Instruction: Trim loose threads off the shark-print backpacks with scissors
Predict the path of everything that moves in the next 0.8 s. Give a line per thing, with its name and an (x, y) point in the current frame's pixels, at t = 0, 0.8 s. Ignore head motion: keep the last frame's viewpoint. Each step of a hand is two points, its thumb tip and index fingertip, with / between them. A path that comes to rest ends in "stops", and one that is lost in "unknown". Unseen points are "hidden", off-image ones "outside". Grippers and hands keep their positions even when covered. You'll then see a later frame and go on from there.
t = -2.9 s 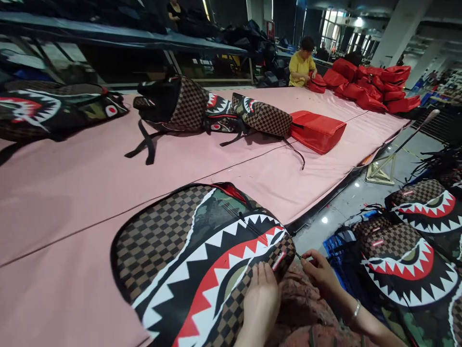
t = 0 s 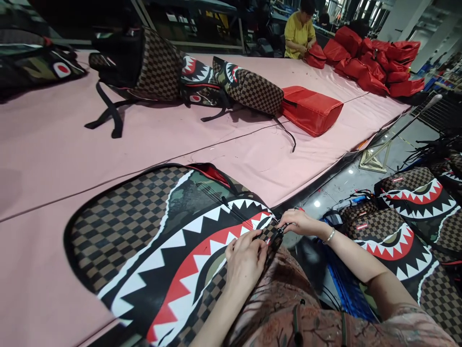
small dark scissors: (279, 232) (269, 238)
right hand: (281, 231)/(277, 230) (273, 239)/(267, 241)

